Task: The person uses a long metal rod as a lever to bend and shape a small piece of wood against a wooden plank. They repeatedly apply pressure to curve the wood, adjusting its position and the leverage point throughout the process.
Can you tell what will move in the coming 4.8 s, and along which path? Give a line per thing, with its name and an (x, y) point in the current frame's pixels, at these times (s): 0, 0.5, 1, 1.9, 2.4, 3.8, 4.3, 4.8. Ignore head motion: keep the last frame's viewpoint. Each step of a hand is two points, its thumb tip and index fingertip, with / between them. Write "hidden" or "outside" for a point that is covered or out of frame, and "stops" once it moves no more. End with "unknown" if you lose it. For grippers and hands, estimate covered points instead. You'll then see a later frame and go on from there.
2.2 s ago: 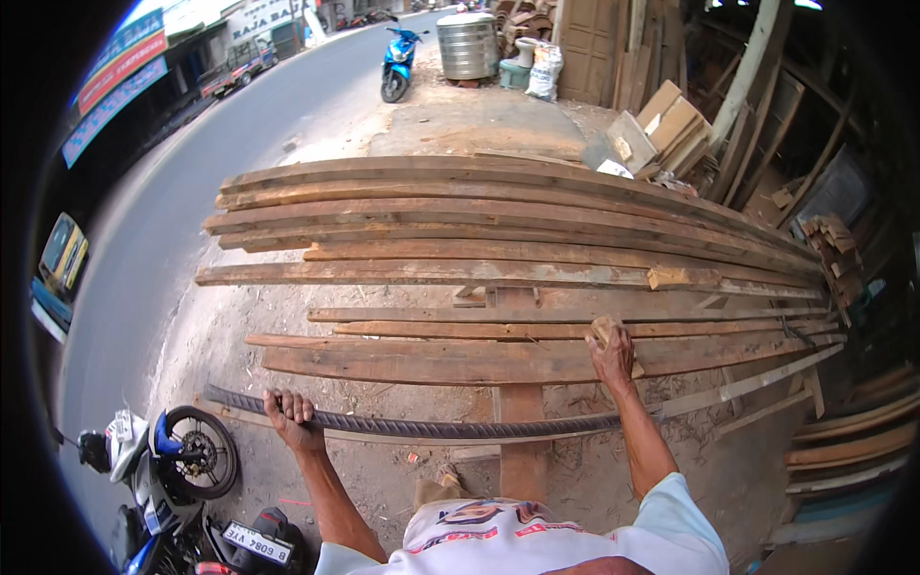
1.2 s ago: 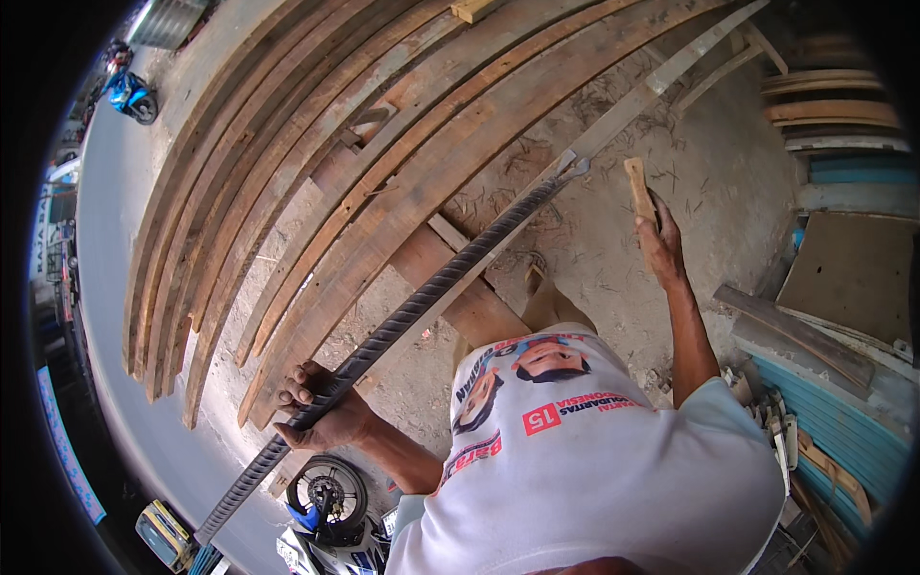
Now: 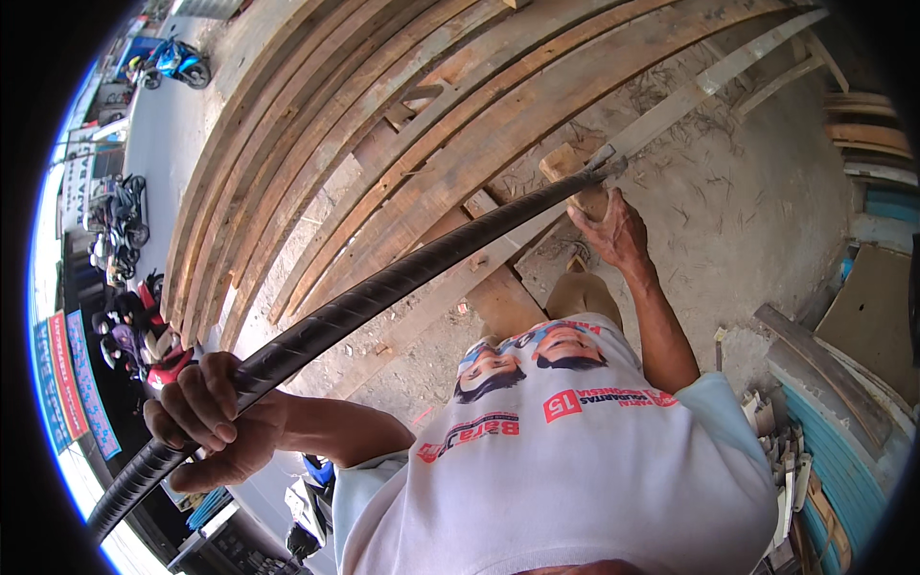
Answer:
long ribbed metal crowbar: (385, 287) (399, 327) (406, 325) (443, 336) (393, 361) (375, 401) (326, 439) (299, 425)
small wooden block: (575, 180) (586, 181) (576, 181) (618, 144) (627, 169) (454, 322) (371, 375) (385, 305)
left hand: (166, 477)/(184, 447) (223, 462)/(250, 462) (247, 454)/(269, 451) (329, 430)/(347, 434) (280, 453)/(305, 449) (250, 536)/(276, 531) (219, 568)/(240, 558) (192, 528)/(217, 519)
right hand: (571, 209)/(606, 190) (580, 213)/(614, 202) (571, 213)/(604, 198) (625, 176)/(659, 152) (619, 169)/(630, 172) (474, 342)/(472, 296) (393, 393)/(384, 357) (400, 346)/(402, 297)

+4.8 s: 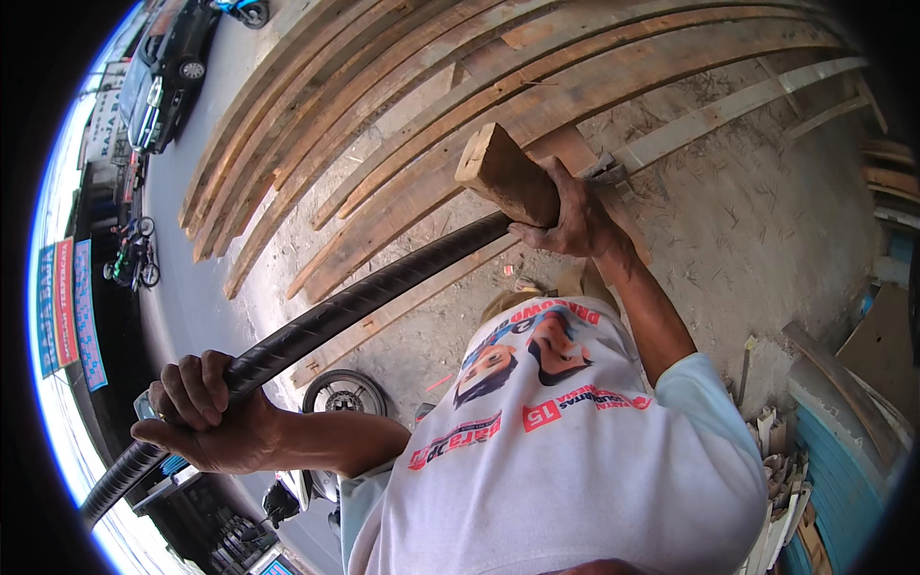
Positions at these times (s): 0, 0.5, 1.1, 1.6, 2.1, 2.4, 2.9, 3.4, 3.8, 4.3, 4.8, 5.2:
long ribbed metal crowbar: (362, 298) (320, 367) (285, 376) (256, 411) (263, 401) (331, 360) (349, 366) (361, 349) (363, 299) (323, 208) (305, 260) (241, 249)
small wooden block: (510, 177) (521, 201) (577, 161) (584, 159) (575, 164) (570, 168) (561, 173) (651, 158) (631, 246) (575, 206) (593, 184) (582, 179)
left hand: (136, 435)/(181, 429) (201, 442)/(213, 438) (220, 406)/(234, 404) (202, 433)/(211, 424) (202, 434)/(207, 425) (249, 409)/(253, 402) (267, 417)/(271, 407) (246, 450)/(255, 426) (252, 342)/(285, 340) (72, 259)/(135, 297) (152, 341)/(198, 338) (108, 263)/(150, 298)
right hand: (515, 230)/(532, 172) (520, 241)/(528, 193) (565, 198)/(598, 154) (562, 199)/(579, 158) (566, 195)/(573, 166) (559, 195)/(578, 161) (553, 194)/(564, 168) (642, 167)/(646, 161) (621, 278)/(649, 257) (567, 233)/(598, 212) (580, 214)/(611, 202) (572, 203)/(604, 189)

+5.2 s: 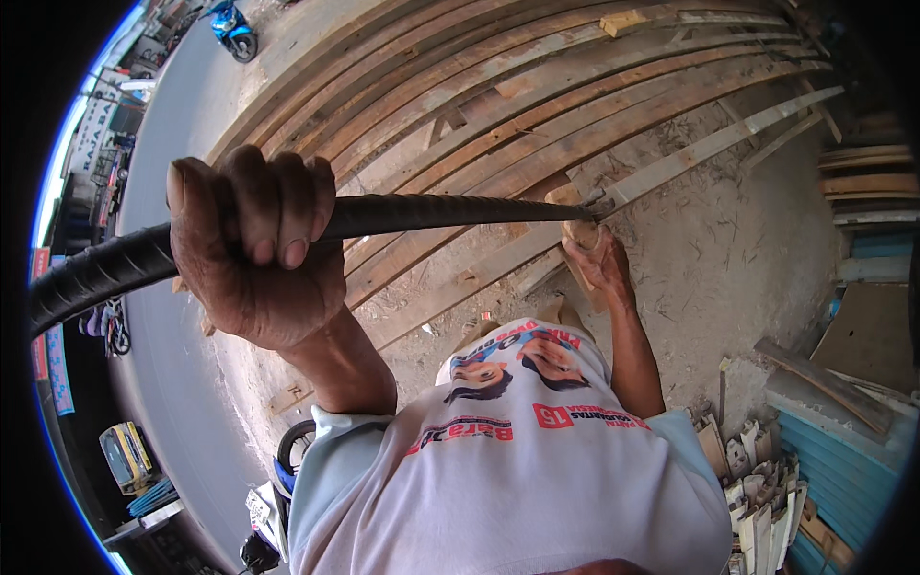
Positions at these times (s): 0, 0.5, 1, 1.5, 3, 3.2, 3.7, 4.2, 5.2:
long ribbed metal crowbar: (367, 214) (402, 288) (369, 299) (398, 308) (492, 308) (493, 318) (483, 244) (532, 139) (749, 188)
small wooden block: (574, 217) (578, 219) (591, 214) (578, 212) (535, 137) stops
long pale wooden plank: (546, 237) (546, 237) (546, 237) (546, 237) (546, 237) (546, 237) (546, 237) (596, 202) (578, 228)
left hand: (177, 194)/(225, 253) (241, 357)/(266, 362) (193, 359)/(233, 374) (224, 380)/(248, 391) (325, 443)/(347, 458) (319, 478)/(358, 482) (424, 334)/(363, 300) (385, 352)/(362, 316) (466, 301)/(460, 290)
right hand: (567, 238)/(592, 225) (570, 244)/(597, 234) (582, 243)/(608, 235) (569, 241)/(599, 232) (523, 167)/(543, 130) (491, 349)/(477, 290) (500, 273)/(517, 231) (537, 217)/(551, 190) (684, 237)/(648, 215)

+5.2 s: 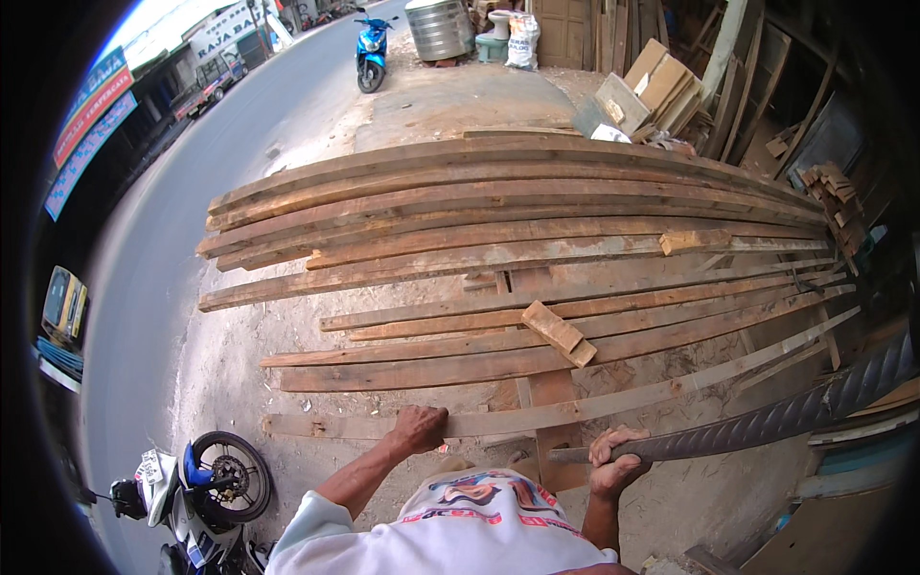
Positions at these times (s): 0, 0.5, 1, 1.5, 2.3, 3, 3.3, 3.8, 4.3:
long ribbed metal crowbar: (704, 440) (716, 440) (690, 421) (671, 421) (659, 453) (458, 390) (441, 429) (509, 452) (491, 473)
long pale wooden plank: (558, 414) (566, 400) (561, 410) (562, 394) (553, 411) (551, 399) stops
left hand: (437, 435)/(436, 424) (546, 420)/(546, 410) (484, 427)/(500, 398) (484, 425)/(506, 396) (489, 435)/(504, 406) (507, 465)/(548, 353) (486, 472)/(526, 364) (430, 483)/(523, 452) (414, 505)/(491, 468)
right hand: (633, 467)/(616, 438) (651, 458)/(632, 439) (616, 458)/(606, 433) (583, 463)/(583, 436) (575, 467)/(572, 453) (485, 445)/(512, 425) (475, 463)/(496, 442) (557, 365)/(583, 347) (570, 351)/(601, 326)

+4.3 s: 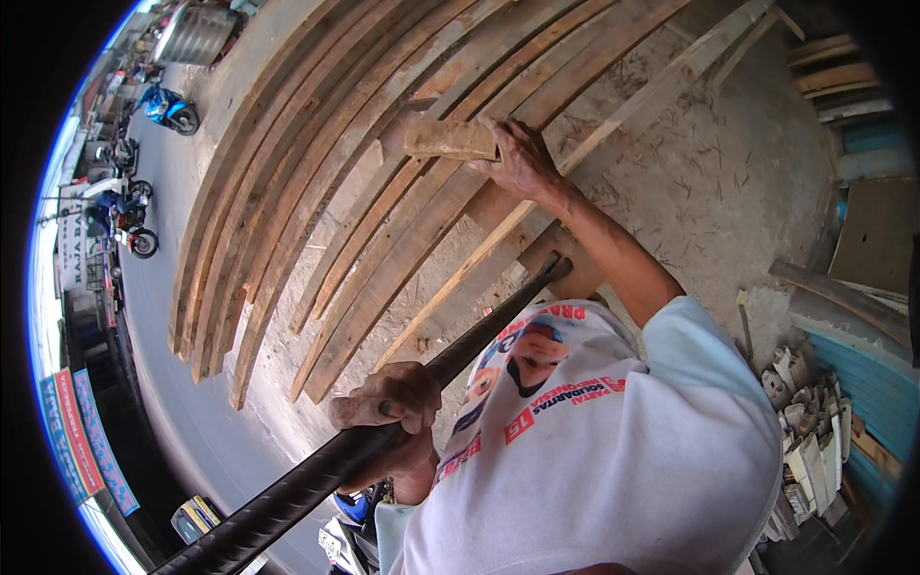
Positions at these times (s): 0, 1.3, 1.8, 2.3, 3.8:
long ribbed metal crowbar: (395, 413) (699, 139) (849, 124) (666, 110) (523, 27)
small wooden block: (453, 139) (568, 161) (560, 163) (553, 154) (573, 140)
right hand: (475, 163)/(486, 115) (584, 196)/(608, 164) (578, 198)/(600, 164) (572, 187)/(595, 157) (582, 169)/(611, 144)

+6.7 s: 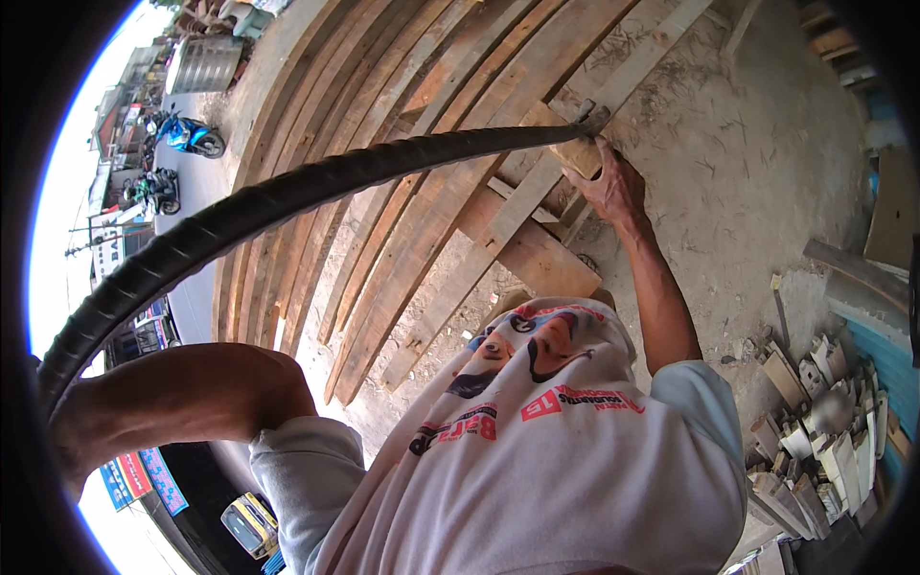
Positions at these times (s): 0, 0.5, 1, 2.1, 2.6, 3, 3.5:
long ribbed metal crowbar: hidden hidden (386, 286) (424, 373) (401, 393) (414, 432) (356, 364)
small wooden block: (562, 139) (565, 137) (578, 136) (579, 128) (566, 115) (475, 119) (456, 136)
right hand: (567, 172)/(599, 140) (568, 168)/(608, 139) (578, 168)/(624, 145) (586, 158)/(613, 133) (573, 145)/(601, 122) (501, 137)/(507, 93) (427, 354)/(420, 307)

